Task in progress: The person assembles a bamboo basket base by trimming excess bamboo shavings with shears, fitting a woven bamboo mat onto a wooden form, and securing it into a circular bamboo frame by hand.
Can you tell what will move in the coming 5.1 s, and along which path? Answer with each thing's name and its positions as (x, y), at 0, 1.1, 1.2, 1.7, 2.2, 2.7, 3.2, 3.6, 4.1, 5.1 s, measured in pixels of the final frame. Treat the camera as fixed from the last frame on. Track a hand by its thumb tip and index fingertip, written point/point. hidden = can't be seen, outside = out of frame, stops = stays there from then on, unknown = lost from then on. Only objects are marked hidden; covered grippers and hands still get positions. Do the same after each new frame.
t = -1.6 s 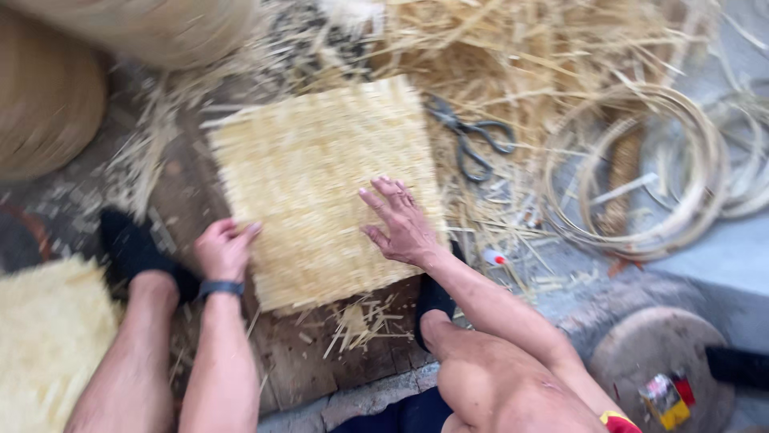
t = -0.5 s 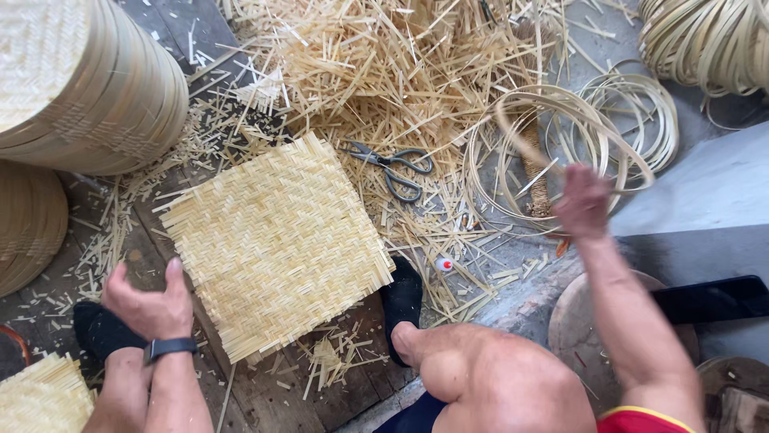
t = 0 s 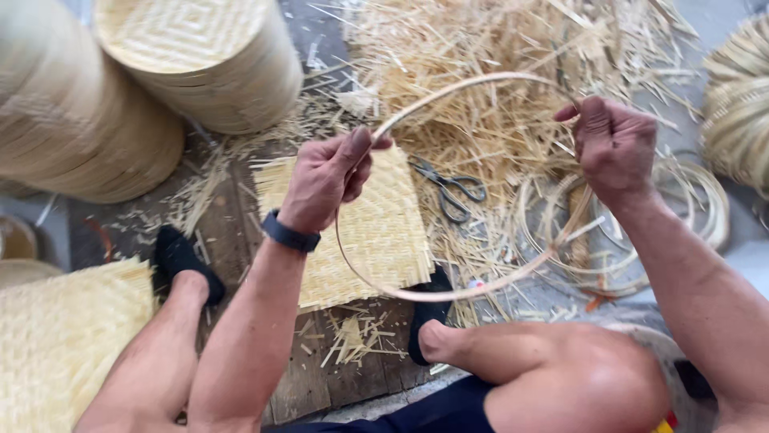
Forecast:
thin bamboo hoop: (463, 185) (408, 269) (406, 270) (399, 259) (324, 153) (349, 232) (339, 208) (320, 174) (325, 198) (372, 244)
left hand: (361, 134)/(387, 143) (331, 194)/(334, 233) (327, 194)/(333, 228) (316, 208)/(320, 237) (229, 213)/(249, 228) (253, 181)/(257, 207) (224, 190)/(228, 218) (212, 193)/(231, 216) (190, 187)/(224, 188) (308, 201)/(325, 224)
right hand: (580, 96)/(558, 117) (338, 207)/(387, 188) (337, 207)/(385, 189) (349, 197)/(399, 184) (465, 115)/(442, 138) (428, 148)/(412, 137) (437, 144)/(420, 150) (420, 144)/(423, 139) (422, 131)/(407, 156) (331, 200)/(375, 177)

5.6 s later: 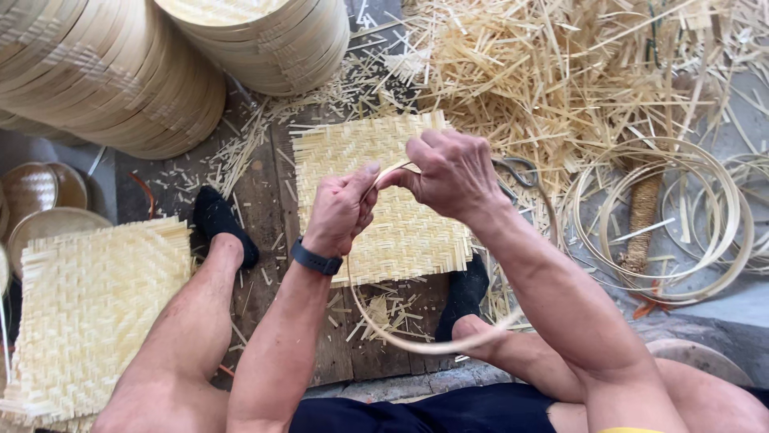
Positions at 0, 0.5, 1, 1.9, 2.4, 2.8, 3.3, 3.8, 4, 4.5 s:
thin bamboo hoop: (452, 250) (453, 228) (396, 124) (406, 226) (378, 191) (376, 205) (374, 196) stops
left hand: (373, 167)/(372, 198) (357, 167)/(361, 199) (271, 170)/(302, 168) (281, 172)/(286, 196) (290, 193)/(287, 191) (304, 220)/(298, 206) (303, 211)/(296, 205) (305, 216)/(295, 210) (309, 219)/(298, 215) (307, 213)/(299, 213)
right hand: (376, 185)/(429, 168) (441, 139)/(482, 149) (525, 120)/(486, 134) (461, 173)/(447, 152) (467, 176)/(470, 164) (452, 198)/(452, 184) (448, 192)/(451, 186) stops

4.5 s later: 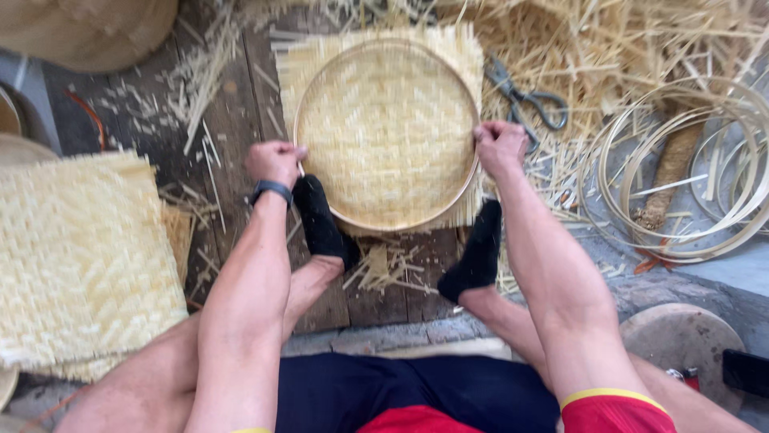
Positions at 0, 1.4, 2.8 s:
thin bamboo hoop: (387, 135) (395, 120) (389, 116)
left hand: (304, 149)/(294, 148) (382, 33)/(386, 27) (337, 25)/(328, 46)
right hand: (478, 129)/(483, 126) (392, 71)/(398, 47) (466, 26)/(462, 65)

